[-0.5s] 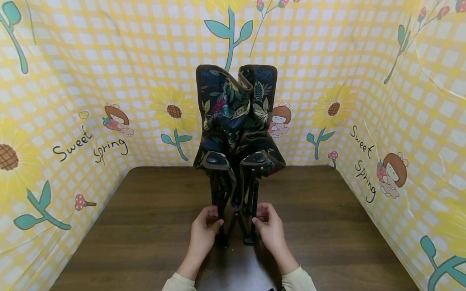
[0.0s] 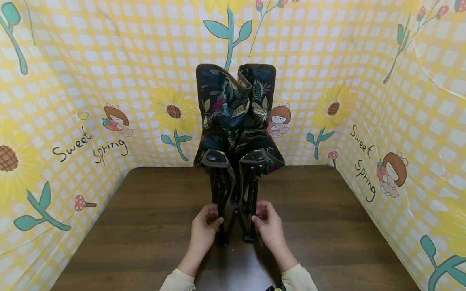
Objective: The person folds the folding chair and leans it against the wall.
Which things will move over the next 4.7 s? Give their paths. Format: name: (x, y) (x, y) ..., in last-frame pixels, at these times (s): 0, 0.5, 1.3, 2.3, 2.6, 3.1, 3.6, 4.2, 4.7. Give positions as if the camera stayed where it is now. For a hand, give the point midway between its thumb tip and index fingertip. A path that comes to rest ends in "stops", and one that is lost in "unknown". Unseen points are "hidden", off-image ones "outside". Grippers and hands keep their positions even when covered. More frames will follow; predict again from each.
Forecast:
left hand: (214, 212) (214, 210) (213, 208) (213, 204) (214, 204) (214, 203) stops
right hand: (246, 210) (246, 209) (246, 207) (245, 204) (245, 203) (245, 202) (244, 201) stops

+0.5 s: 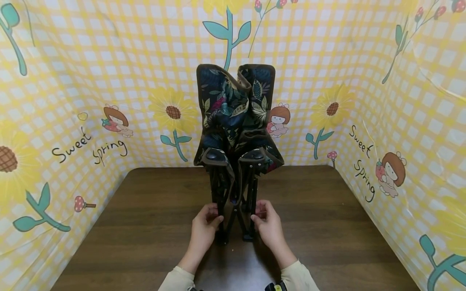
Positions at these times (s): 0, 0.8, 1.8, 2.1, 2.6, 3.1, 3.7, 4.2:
left hand: (214, 210) (213, 208) (213, 204) (213, 204) (214, 203) stops
right hand: (246, 209) (245, 207) (245, 205) (245, 203) (245, 202) (244, 201) stops

